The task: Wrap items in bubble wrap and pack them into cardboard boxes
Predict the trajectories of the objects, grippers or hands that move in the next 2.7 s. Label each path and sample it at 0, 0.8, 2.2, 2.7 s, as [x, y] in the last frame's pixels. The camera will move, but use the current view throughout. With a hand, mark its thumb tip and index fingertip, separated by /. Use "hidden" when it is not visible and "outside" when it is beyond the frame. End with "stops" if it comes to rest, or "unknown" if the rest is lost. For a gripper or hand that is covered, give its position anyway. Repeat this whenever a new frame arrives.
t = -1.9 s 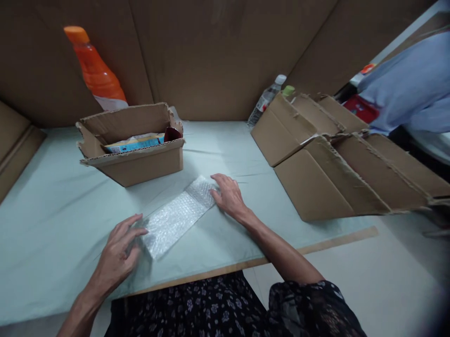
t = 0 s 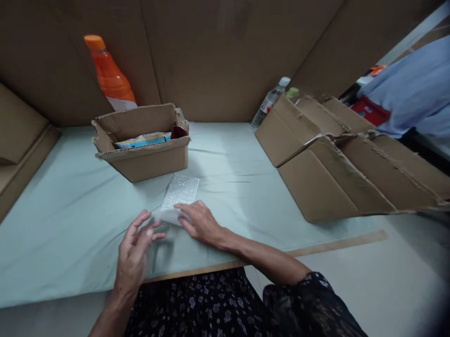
bubble wrap sheet: [178, 198] [178, 208] [180, 230] [183, 226]
left hand: [150, 227]/[150, 216] [162, 225]/[166, 224] [171, 223]/[167, 202] [164, 213]/[168, 206]
right hand: [178, 221]/[170, 207] [184, 224]/[178, 219] [187, 228]/[184, 224] [189, 225]/[187, 220]

